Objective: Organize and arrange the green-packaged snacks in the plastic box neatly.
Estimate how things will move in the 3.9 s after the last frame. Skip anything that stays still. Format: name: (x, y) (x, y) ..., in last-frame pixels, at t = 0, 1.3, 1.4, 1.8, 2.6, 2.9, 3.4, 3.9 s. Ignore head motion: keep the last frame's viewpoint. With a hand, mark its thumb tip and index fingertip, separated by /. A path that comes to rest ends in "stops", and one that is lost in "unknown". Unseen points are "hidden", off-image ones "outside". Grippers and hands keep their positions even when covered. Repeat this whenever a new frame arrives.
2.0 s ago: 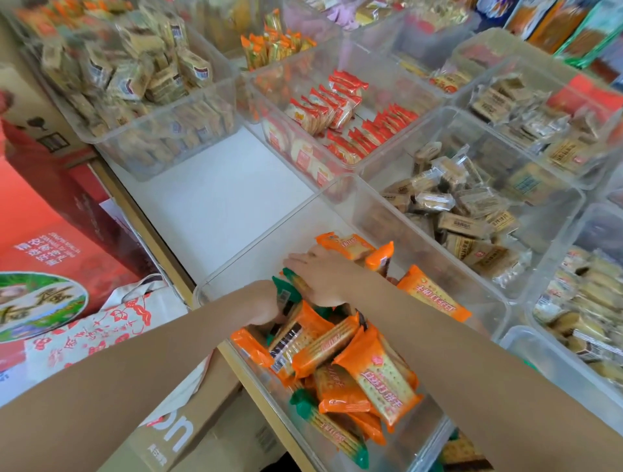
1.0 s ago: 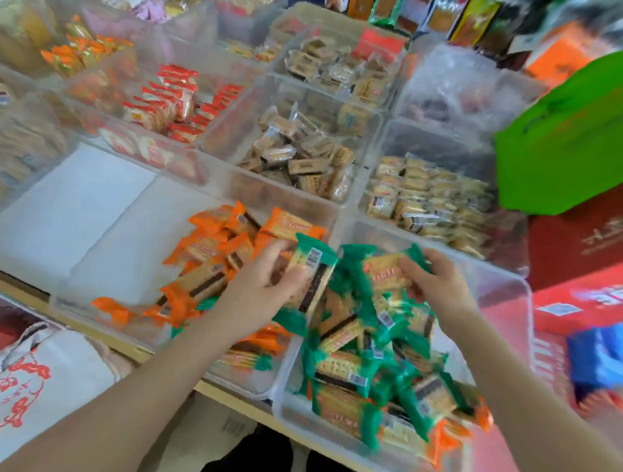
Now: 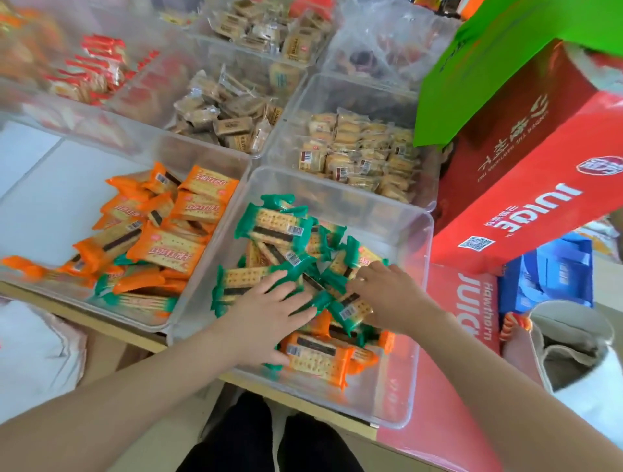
orange cracker packet: (315, 358) (158, 267) (128, 265) (100, 216) (117, 220) (106, 217) hidden hidden
orange cracker packet: (375, 337) (241, 205) (176, 190) (172, 206) hidden hidden hidden hidden
green cracker packet: hidden hidden hidden hidden (139, 257) (135, 260) (147, 231) (162, 221)
left hand: (285, 373)/(304, 313) (155, 245)/(159, 236) (117, 251)/(126, 233) (98, 210)/(92, 179) (103, 247)/(129, 230) (89, 260)/(97, 250) (110, 278)/(114, 254) (126, 270)/(108, 270)
right hand: (361, 304)/(342, 277) (262, 193)/(263, 202) (209, 184)/(218, 185) (188, 211)/(194, 210) (174, 223)/(165, 213) (120, 259)/(120, 243) (140, 215)/(146, 215) (179, 177)/(171, 178)

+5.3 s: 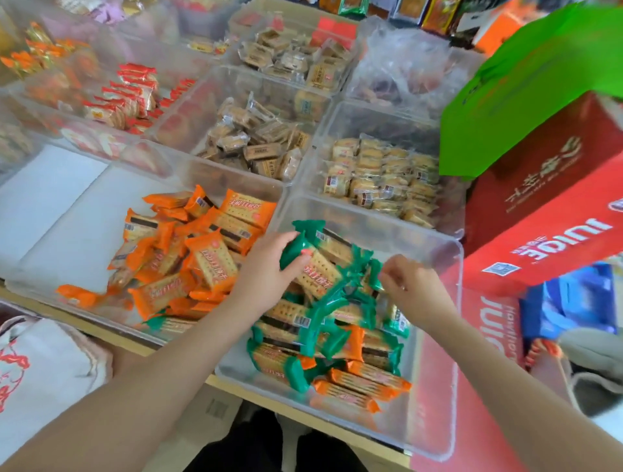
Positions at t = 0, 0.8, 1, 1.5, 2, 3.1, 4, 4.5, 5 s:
green cracker packet: (314, 272) (294, 295) (294, 295) (294, 295) (294, 295) (294, 295) (294, 295) hidden hidden
bunch of orange cracker packets: (370, 380) (357, 347) (338, 317) (252, 342) (225, 340) (165, 239) (144, 234) stops
orange cracker packet: hidden hidden hidden (325, 357) (366, 338) (217, 270) (220, 264) stops
green cracker packet: (173, 326) (173, 326) (173, 326) (173, 326) (173, 326) (173, 326) (181, 272) (289, 344) (290, 339)
left hand: (308, 250)/(300, 226) (370, 364)/(359, 315) (364, 344)/(335, 304) (248, 327)/(247, 319) (219, 344)/(227, 324) (152, 241)/(141, 205) (161, 277)/(164, 265) (279, 328)/(286, 290) (309, 346)/(314, 318)
right hand: (383, 272)/(383, 274) (380, 370)/(393, 352) (369, 350)/(377, 344) (340, 372)/(338, 325) (360, 346)/(369, 318) (170, 241)/(177, 236) (179, 259)/(172, 251) (339, 384)/(340, 375) (327, 382)/(337, 384)

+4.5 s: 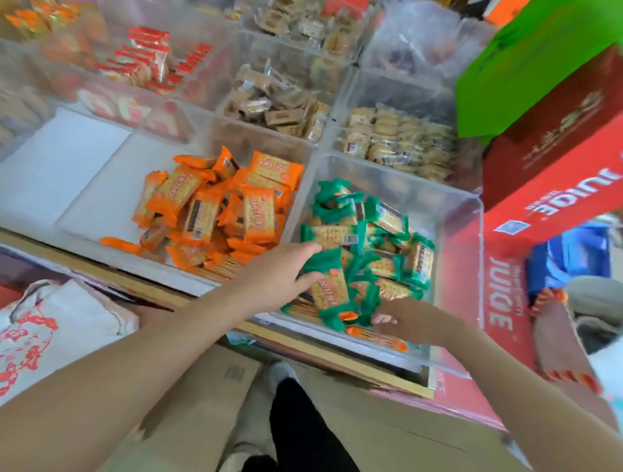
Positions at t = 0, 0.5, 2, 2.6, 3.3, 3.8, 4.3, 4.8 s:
orange cracker packet: (258, 214) (258, 214) (258, 214) (258, 214) (258, 214) (255, 228) hidden hidden
green cracker packet: (329, 287) (330, 282) (318, 278) stops
orange cracker packet: (377, 338) (382, 326) (201, 229) (197, 247) hidden hidden hidden hidden
orange cracker packet: hidden hidden (290, 227) (192, 178) (192, 178) (192, 178) (192, 178) hidden
clear plastic bin of orange packets: (190, 200) (190, 200) (190, 200) (190, 200) (215, 215) (208, 208) (211, 223) (206, 211)
left hand: (326, 267)/(327, 236) (359, 278)/(356, 259) (198, 228)/(192, 214) (184, 228)/(179, 232) (235, 192)/(236, 158) (189, 211)/(197, 201) (205, 241)/(223, 209) (199, 187)/(203, 189)
right hand: (372, 325)/(370, 320) (369, 317)/(372, 323) (333, 198)/(326, 214) (238, 188)/(239, 192) (241, 171)/(260, 160) (219, 191)/(232, 200) (233, 192)/(252, 200) (238, 173)/(247, 187)

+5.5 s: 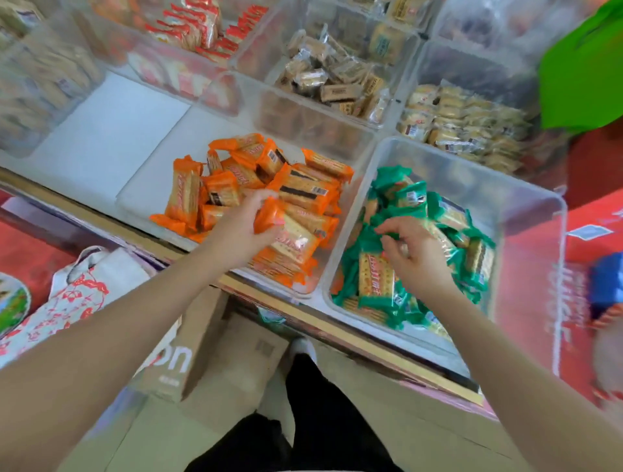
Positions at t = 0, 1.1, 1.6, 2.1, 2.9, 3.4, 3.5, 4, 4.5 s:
orange cracker packet: (287, 232) (298, 221) (298, 221) (298, 221) (298, 221) (298, 221) hidden hidden hidden
left hand: (284, 226)/(283, 194) (418, 284)/(401, 216) (441, 281)/(444, 260) (407, 228)/(402, 203) (414, 260)/(434, 228) (418, 205)/(428, 183) (427, 201)/(439, 181) (445, 235)/(449, 205) (450, 223)/(456, 207)
right hand: (384, 237)/(377, 230) (451, 252)/(444, 242) (403, 215)/(404, 172) (437, 266)/(432, 220) (465, 217)/(461, 200) (440, 222)/(437, 210) (435, 230)/(427, 213) (454, 245)/(462, 241) (483, 235)/(475, 223)

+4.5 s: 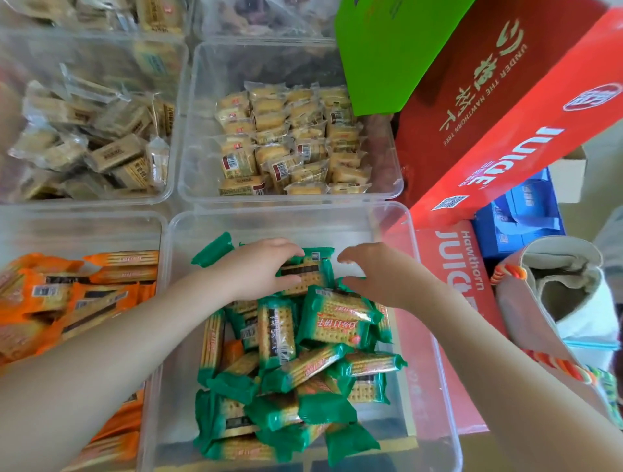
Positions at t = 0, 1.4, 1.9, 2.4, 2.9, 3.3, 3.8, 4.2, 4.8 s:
stack of green cracker packets: (304, 272) (267, 278) (278, 255) (287, 269) (268, 260) (259, 265) (289, 266) (262, 255) (272, 249)
green cracker packet: hidden (329, 284) (315, 291) (294, 268) hidden hidden hidden hidden hidden
green cracker packet: hidden hidden hidden hidden (306, 276) (307, 281) (302, 290) hidden hidden
green cracker packet: hidden hidden hidden hidden hidden (310, 271) (310, 271) (310, 271) (324, 270)
left hand: (304, 274)/(310, 243) (274, 266)/(280, 262) (280, 245)/(279, 221) (279, 235)/(294, 234) (275, 254)/(272, 223) (258, 247)/(272, 245) (298, 270)/(297, 214) (269, 276)/(258, 208) (276, 269)/(267, 203)
right hand: (345, 271)/(336, 253) (345, 292)/(335, 263) (317, 273)/(328, 267) (306, 251)/(315, 247) (327, 255)/(321, 246) (310, 293)/(321, 272) (300, 276)/(302, 277) (324, 241)/(329, 253) (327, 285)/(342, 267)

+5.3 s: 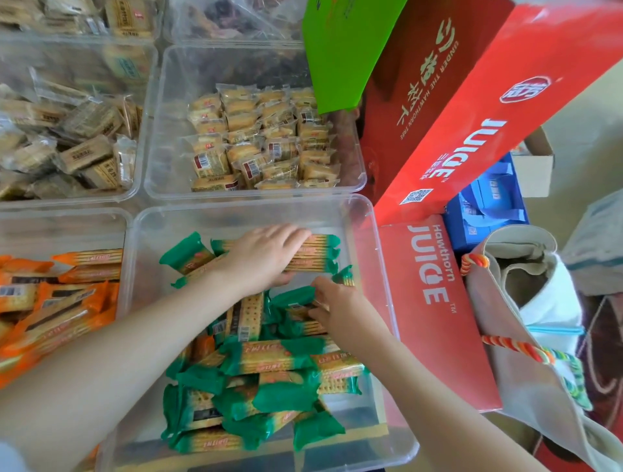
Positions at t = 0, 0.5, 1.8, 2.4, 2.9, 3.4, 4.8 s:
green cracker packet: (310, 297) (310, 289) hidden (307, 262) (289, 273) (298, 283) (310, 296)
left hand: (289, 283)/(303, 232) (306, 265)/(322, 224) (316, 299)/(303, 287) (302, 312)/(305, 305) (293, 305)/(300, 286) (289, 274)/(293, 256) (296, 285)/(291, 267)
right hand: (311, 307)/(313, 291) (328, 292)/(321, 279) (304, 303)/(290, 283) (329, 255)/(332, 242) (307, 274)/(305, 257) (330, 313)/(319, 321) (318, 312)/(322, 310)

